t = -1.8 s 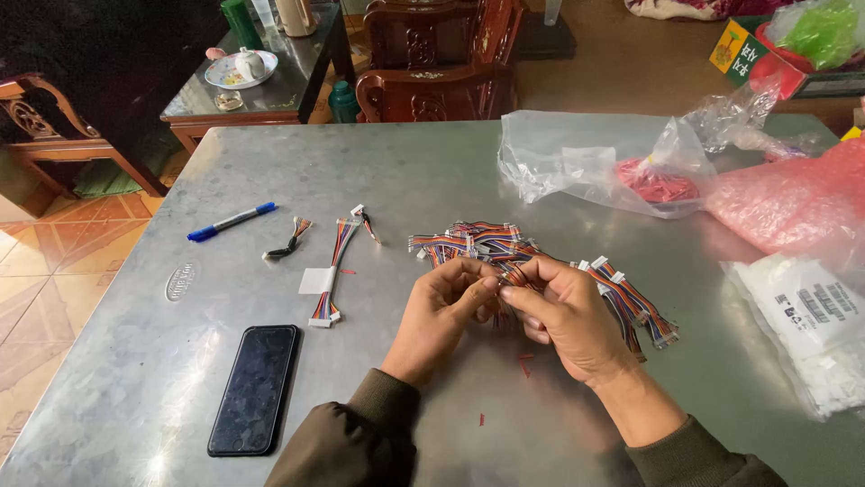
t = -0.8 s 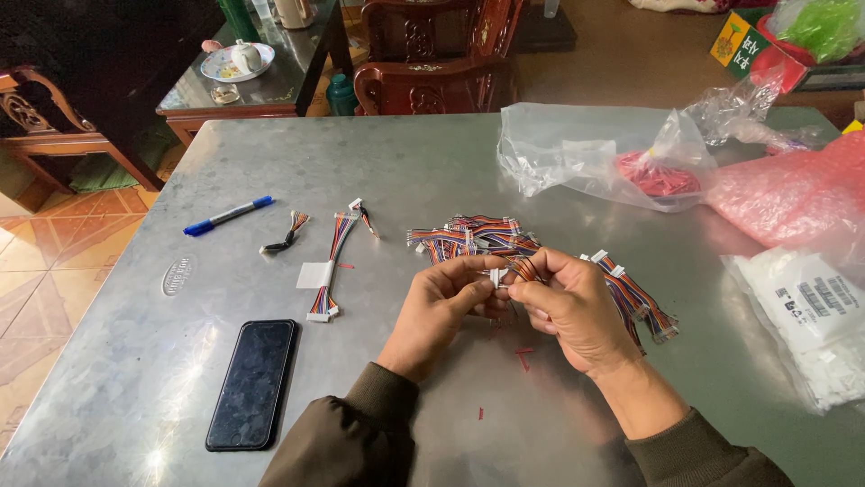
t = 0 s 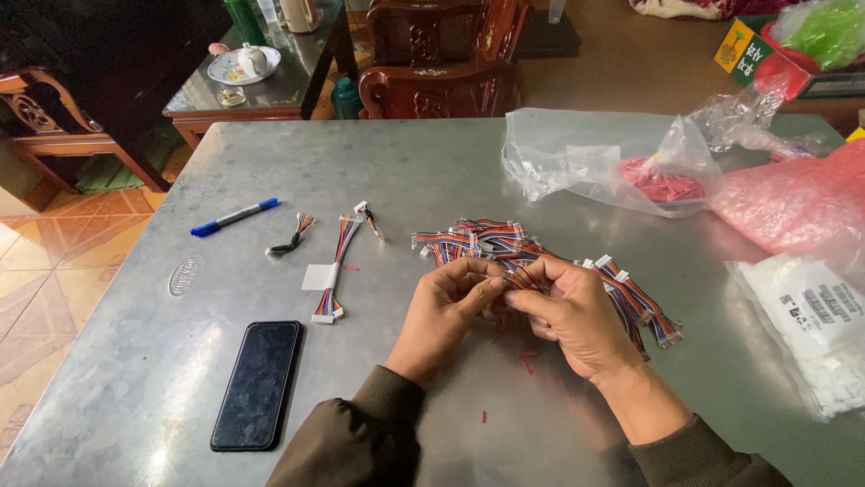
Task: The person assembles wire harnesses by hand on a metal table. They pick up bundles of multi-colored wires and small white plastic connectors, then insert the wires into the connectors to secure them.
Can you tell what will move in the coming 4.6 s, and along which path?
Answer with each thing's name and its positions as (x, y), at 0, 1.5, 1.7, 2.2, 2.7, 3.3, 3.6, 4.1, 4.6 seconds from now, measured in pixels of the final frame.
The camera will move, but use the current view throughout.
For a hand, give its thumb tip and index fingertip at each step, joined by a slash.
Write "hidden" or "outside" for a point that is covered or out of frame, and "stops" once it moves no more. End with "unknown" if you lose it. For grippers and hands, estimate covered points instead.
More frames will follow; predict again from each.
right hand: (499, 295)/(507, 287) (507, 292)/(517, 294) (503, 297)/(514, 293) (512, 291)/(522, 289) (514, 297)/(524, 296) (514, 291)/(519, 293) (508, 290)/(517, 288) (514, 291)/(526, 291) (510, 293)/(525, 296)

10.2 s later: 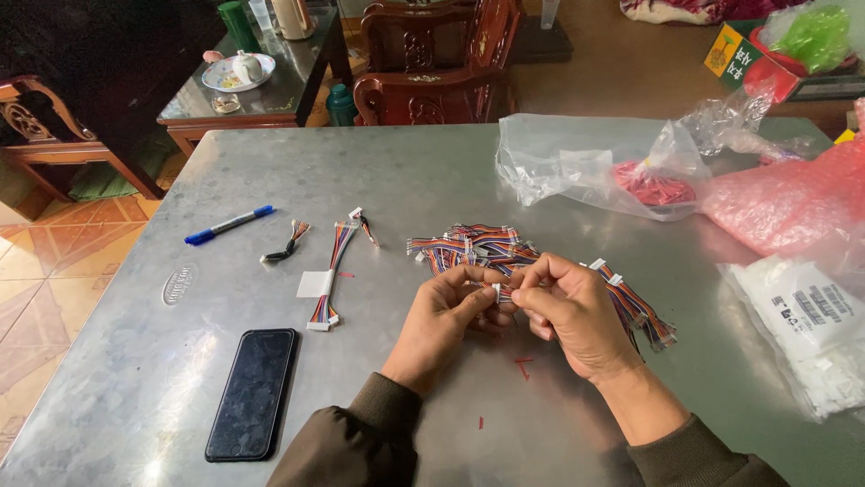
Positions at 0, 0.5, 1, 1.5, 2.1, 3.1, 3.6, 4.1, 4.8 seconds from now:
multi-colored wire bundle: (514, 287) (513, 289) (504, 301) (608, 292) hidden hidden (633, 299) stops
small white plastic connector: (497, 292) (498, 293) (498, 294) (582, 272) hidden hidden (597, 266) stops
multi-colored wire bundle: hidden hidden hidden (540, 261) (535, 262) (532, 264) (504, 272) (539, 271) (544, 260)
left hand: (493, 293)/(502, 280) (494, 291)/(504, 280) (491, 293)/(503, 281) (434, 291)/(443, 273) (462, 305)/(462, 289) (476, 280)/(474, 278) (492, 292)/(494, 298) (462, 290)/(471, 292) (472, 324)/(457, 311)
right hand: (512, 297)/(524, 296) (509, 302)/(519, 303) (504, 300)/(511, 301) (596, 281)/(597, 276) (555, 284)/(547, 262) (541, 255)/(547, 240) (493, 280)/(496, 274) (522, 263)/(516, 267) (533, 267)/(529, 274)

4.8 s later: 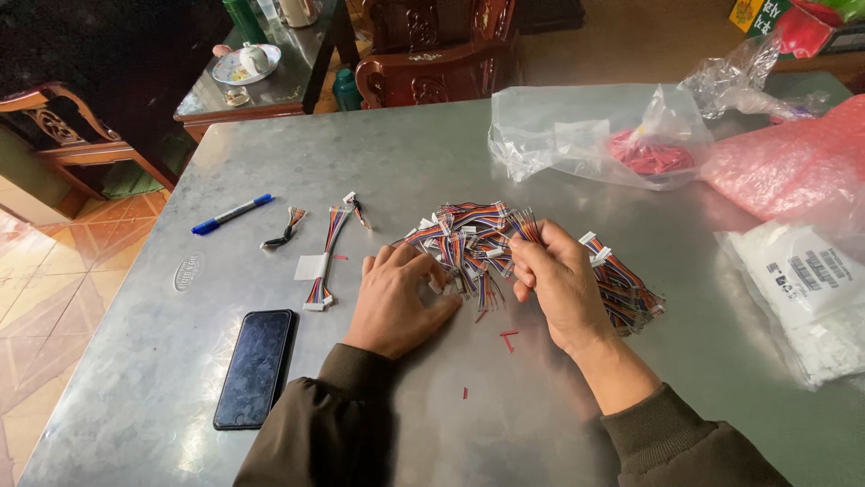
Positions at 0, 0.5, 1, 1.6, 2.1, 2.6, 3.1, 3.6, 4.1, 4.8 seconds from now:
multi-colored wire bundle: (523, 235) (519, 241) (494, 255) stops
left hand: (455, 301)/(441, 289) (447, 281)/(443, 272) (472, 273)/(470, 261) (455, 255)/(466, 243) (459, 259)/(467, 248) (461, 265)/(471, 249) (469, 263)/(475, 259) (467, 273)/(474, 249) (466, 274)/(474, 251) (473, 265)/(479, 260)
right hand: (513, 243)/(511, 250) (500, 250)/(501, 253) (474, 263)/(480, 262) (476, 267)/(480, 265) (473, 271)/(479, 269) (462, 278)/(466, 277) (471, 270)/(477, 268) (483, 274)/(490, 275) stops

